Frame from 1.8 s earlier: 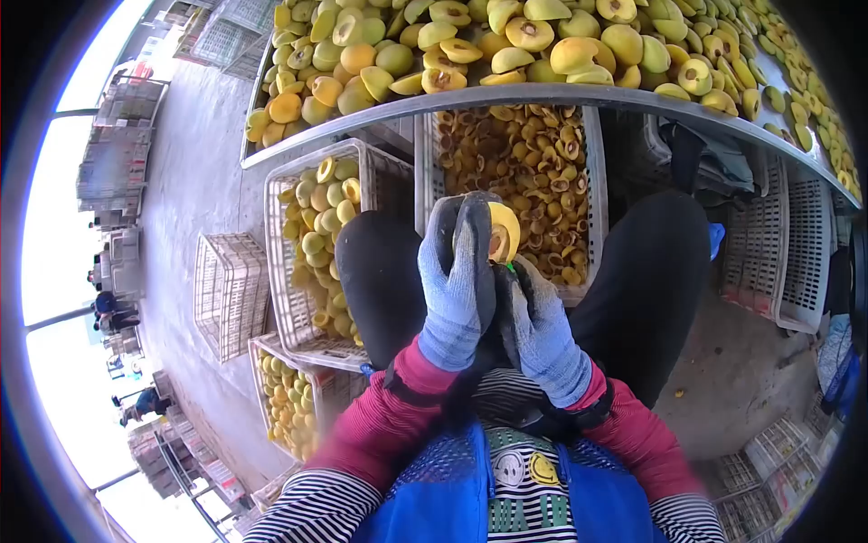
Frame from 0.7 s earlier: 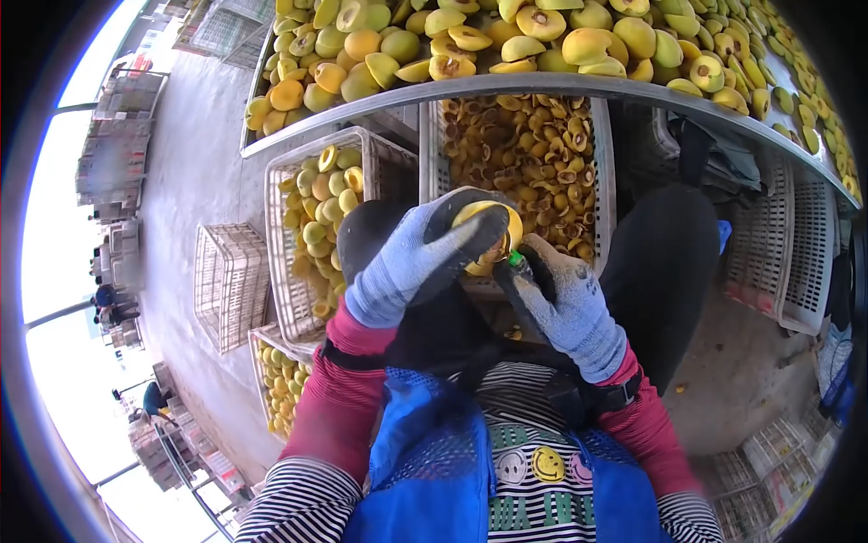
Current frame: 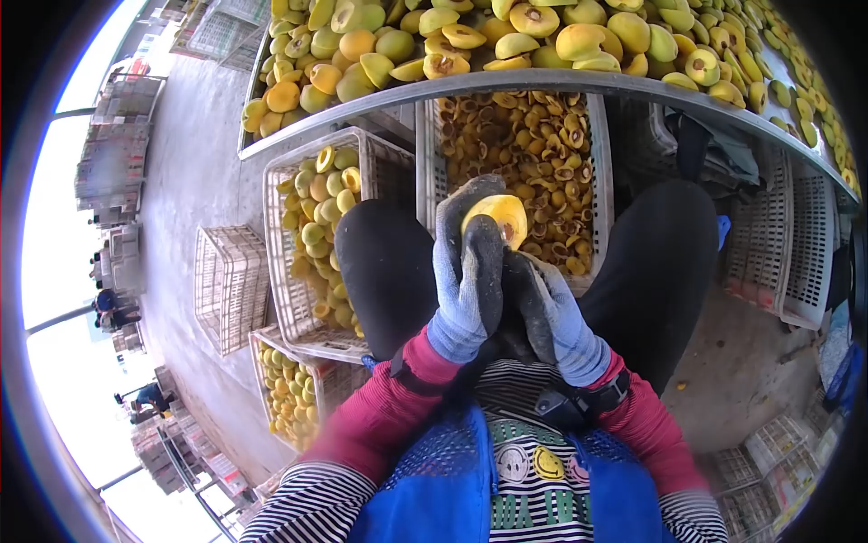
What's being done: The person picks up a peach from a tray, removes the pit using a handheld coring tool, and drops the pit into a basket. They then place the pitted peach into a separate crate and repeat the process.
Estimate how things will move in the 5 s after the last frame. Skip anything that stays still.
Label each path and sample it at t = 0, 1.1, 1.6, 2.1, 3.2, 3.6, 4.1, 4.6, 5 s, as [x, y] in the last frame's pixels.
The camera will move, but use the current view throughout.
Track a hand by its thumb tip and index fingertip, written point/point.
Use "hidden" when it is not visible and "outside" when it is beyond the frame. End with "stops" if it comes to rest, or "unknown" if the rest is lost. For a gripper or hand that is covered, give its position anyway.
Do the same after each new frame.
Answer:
green-collared metal coring tool: [510, 247] [512, 268] [506, 245] [546, 199] [525, 253] [524, 251] [520, 265] [514, 269] [508, 272]
yellow peach half: [496, 223] [312, 240] hidden hidden hidden hidden hidden hidden hidden
yellow-green peach half: [408, 71] [408, 71] [385, 55] [505, 199] [513, 223] [509, 225] [490, 239] [506, 229] [487, 236]
peach pit with yellow flesh: [507, 233] [527, 268] hidden hidden hidden hidden hidden hidden hidden
left hand: [486, 225]/[487, 186] [330, 238]/[314, 226] [392, 54]/[379, 44] [478, 198]/[485, 184] [497, 222]/[500, 195] [500, 225]/[497, 205] [478, 236]/[468, 202] [494, 233]/[489, 208] [484, 244]/[473, 215]
right hand: [508, 282]/[497, 262] [534, 259]/[508, 295] [525, 242]/[498, 261] [508, 219]/[514, 195] [528, 283]/[519, 265] [517, 277]/[507, 268] [513, 284]/[507, 250] [524, 298]/[534, 259] [499, 310]/[510, 265]

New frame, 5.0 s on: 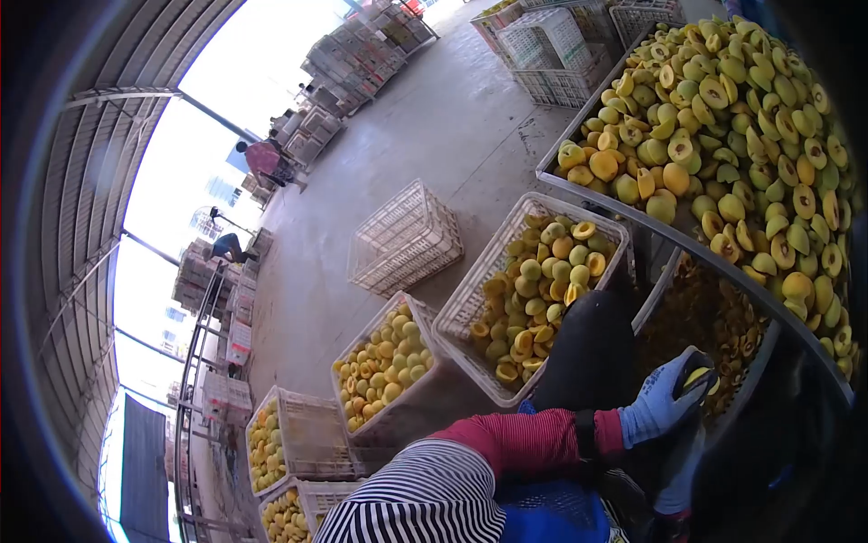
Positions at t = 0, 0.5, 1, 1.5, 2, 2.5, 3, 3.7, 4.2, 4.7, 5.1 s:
green-collared metal coring tool: [699, 408] [696, 408] [688, 404] [700, 402] [716, 385] [744, 369] [713, 397] [710, 405] [694, 403] [676, 414] [695, 389]
yellow-green peach half: [700, 380] [709, 384] [700, 382] [605, 297] hidden hidden hidden hidden hidden hidden hidden
orange-yellow peach half: [745, 236] [745, 236] [745, 236] [745, 236] [748, 235] [725, 361] [717, 379] [708, 349] [719, 376] [687, 360] hidden
peach pit with orange flesh: hidden hidden hidden hidden hidden [723, 361] [711, 382] [673, 438] hidden hidden hidden
left hand: [704, 383]/[707, 363] [707, 371]/[707, 376] [692, 361]/[697, 365] [582, 284]/[578, 267] [741, 262]/[720, 230] [726, 336]/[730, 329] [712, 360]/[717, 346] [707, 334]/[707, 334] [718, 354]/[720, 355] [683, 341]/[695, 339] [655, 238]/[641, 229]
right hand: [664, 430]/[687, 406] [704, 405]/[694, 420] [697, 400]/[685, 415] [707, 404]/[693, 405] [721, 389]/[698, 384] [728, 372]/[728, 369] [706, 407]/[705, 407] [709, 410]/[691, 416] [689, 415]/[695, 397] [678, 423]/[682, 413] [700, 391]/[682, 406]

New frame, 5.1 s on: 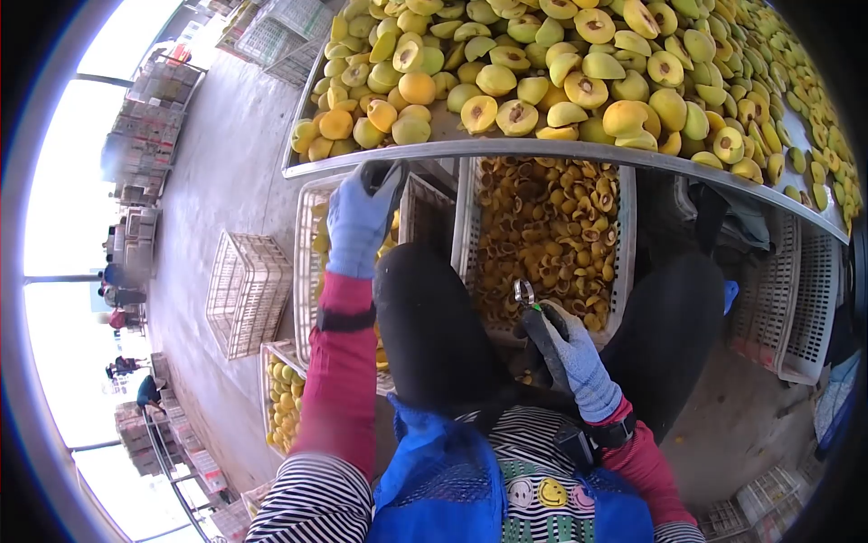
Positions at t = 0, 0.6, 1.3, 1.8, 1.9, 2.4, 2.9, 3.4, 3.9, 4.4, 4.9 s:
green-collared metal coring tool: [533, 307] [544, 260] [590, 280] [562, 323] [564, 325] [559, 326] [554, 324] [553, 279] [557, 272] [563, 314] [568, 318]
pale green peach half: [411, 130] [520, 226] [555, 276] [557, 295] [558, 296] [572, 298] [393, 270] hidden hidden hidden hidden
small yellow-green peach half: [415, 115] [415, 115] [415, 115] [415, 115] [415, 115] [415, 115] [415, 115] [448, 122] [544, 242] [560, 286] [521, 302]
peach pit with yellow flesh: hidden [519, 221] [557, 277] [557, 303] [559, 304] [567, 313] [599, 318] hidden hidden hidden hidden
left hand: [396, 173]/[382, 170] [501, 206]/[504, 184] [541, 260]/[551, 242] [537, 276]/[544, 258] [537, 277]/[542, 255] [562, 288]/[569, 268] [402, 256]/[394, 245] [464, 126]/[438, 108] [516, 228]/[541, 215] [538, 272]/[537, 247] [517, 286]/[519, 256]
right hand: [537, 310]/[530, 331] [547, 271]/[537, 278] [565, 298]/[576, 296] [552, 339]/[556, 317] [556, 342]/[560, 315] [571, 329]/[541, 364] [567, 314]/[552, 350] [561, 281]/[536, 303] [548, 286]/[549, 285] [562, 327]/[549, 305] [574, 317]/[548, 342]

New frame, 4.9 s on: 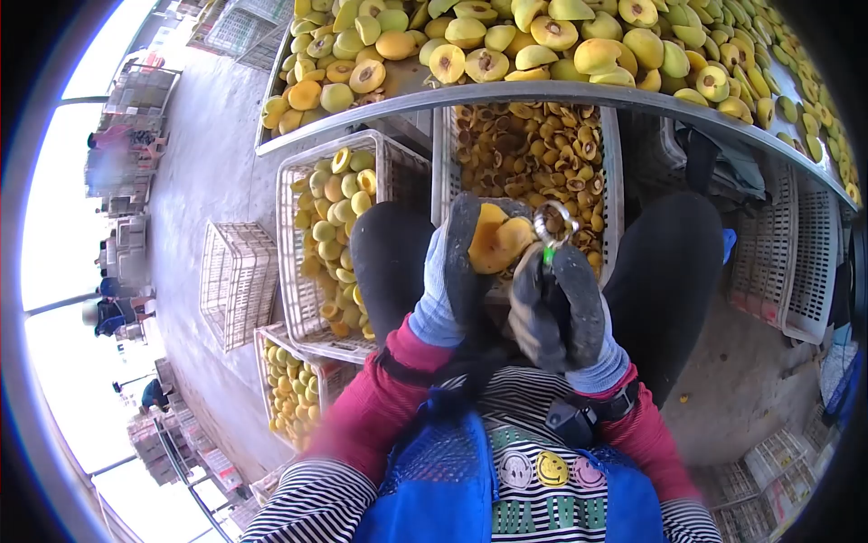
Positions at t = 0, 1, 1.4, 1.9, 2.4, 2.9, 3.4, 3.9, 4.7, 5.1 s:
green-collared metal coring tool: [548, 254] [548, 183] [575, 168] [515, 251] [528, 265] [525, 257] [524, 260] [517, 224] [566, 210] [527, 255]
orange peach half: [366, 76] [377, 60] [521, 182] [499, 226] [520, 238] [529, 240] [334, 215] hidden hidden hidden
yellow peach half: hidden hidden hidden [372, 89] [372, 89] [372, 89] [372, 89] [397, 77] [482, 201] [509, 222]
peach pit with orange flesh: hidden hidden [525, 172] [494, 230] [517, 242] [520, 248] [521, 234] [516, 196] [586, 205] hidden
peach pit with yellow flesh: hidden hidden hidden hidden hidden hidden hidden hidden [480, 202] [507, 231]
left hand: [488, 225]/[491, 195] [391, 70]/[370, 55] [474, 203]/[484, 148] [477, 223]/[479, 193] [501, 219]/[499, 201] [513, 226]/[514, 204] [336, 207]/[325, 198] [403, 83]/[393, 69] [466, 185]/[478, 177] [487, 207]/[493, 188]
right hand: [554, 252]/[528, 283] [535, 196]/[534, 188] [540, 179]/[532, 168] [506, 266]/[525, 256] [522, 284]/[517, 270] [533, 268]/[506, 305] [541, 250]/[518, 287] [526, 223]/[499, 251] [567, 217]/[540, 241] [515, 276]/[526, 252]

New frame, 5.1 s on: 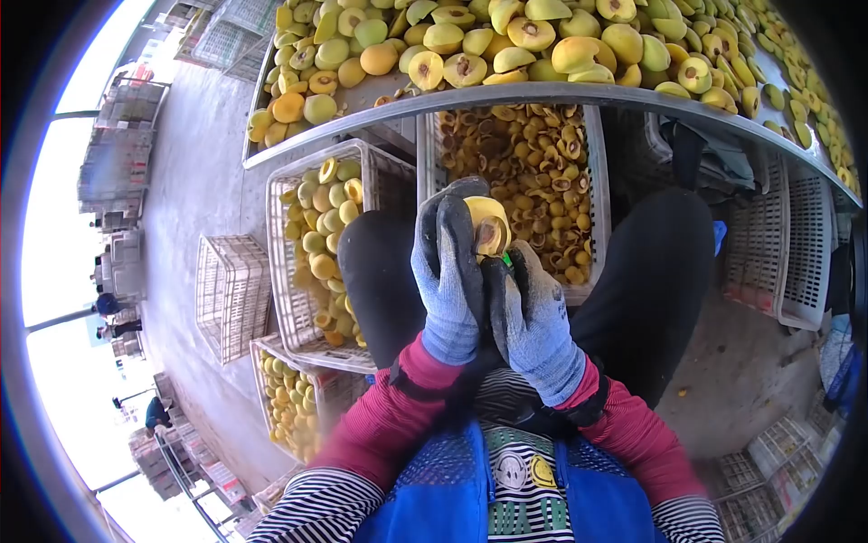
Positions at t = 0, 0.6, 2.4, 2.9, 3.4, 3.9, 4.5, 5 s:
green-collared metal coring tool: [506, 259] [512, 251] hidden [513, 218] [515, 217] [492, 224] [496, 257] [485, 284]
yellow peach half: [486, 227] [509, 231] hidden hidden hidden hidden hidden hidden
large yellow peach half: hidden hidden hidden outside [465, 151] [443, 240] [443, 259] [463, 252]
peach pit with yellow flesh: [484, 236] hidden hidden [511, 204] [508, 185] hidden hidden hidden
peach pit with yellow flesh: hidden hidden hidden hidden hidden [450, 242] [456, 254] [461, 265]
left hand: [463, 213]/[470, 194] [495, 224]/[497, 210] unknown
right hand: [494, 280]/[504, 255] [507, 278]/[494, 273] unknown

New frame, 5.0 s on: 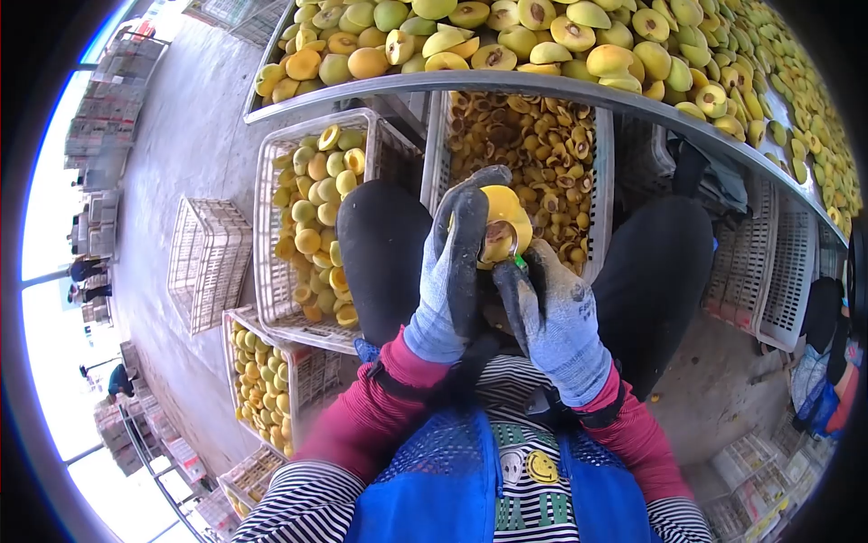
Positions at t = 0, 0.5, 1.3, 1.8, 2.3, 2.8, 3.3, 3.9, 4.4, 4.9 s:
green-collared metal coring tool: [518, 261] [521, 264] [525, 274] [527, 280] [512, 258] [510, 214] [539, 177] [532, 212] [565, 230] [563, 205]
large yellow peach half: [500, 225] [495, 231] [506, 226] [513, 239] [307, 235] hidden hidden hidden hidden hidden
orange peach half: [368, 62] [368, 62] [368, 62] [368, 62] [368, 62] [368, 62] [411, 91] [514, 170] [502, 198] [419, 210]
peach pit with yellow flesh: [496, 238] [506, 243] [514, 244] [519, 245] hidden hidden hidden hidden hidden hidden
peach pit with orange flesh: hidden hidden hidden hidden hidden hidden [413, 91] [526, 180] [565, 200] hidden
left hand: [472, 204]/[490, 182] [486, 210]/[491, 194] [513, 221]/[516, 197] [490, 203]/[525, 216] [291, 217]/[308, 205] [320, 122]/[312, 117] [410, 101]/[403, 72] [506, 147]/[515, 143] [495, 171]/[509, 168] [399, 197]/[405, 173]
right hand: [506, 273]/[525, 267] [509, 283]/[512, 257] [523, 288]/[513, 266] [548, 253]/[520, 304] [529, 246]/[503, 285] [514, 218]/[492, 232] [543, 180]/[519, 197] [524, 231]/[520, 198] [582, 222]/[554, 257] [539, 217]/[552, 210]

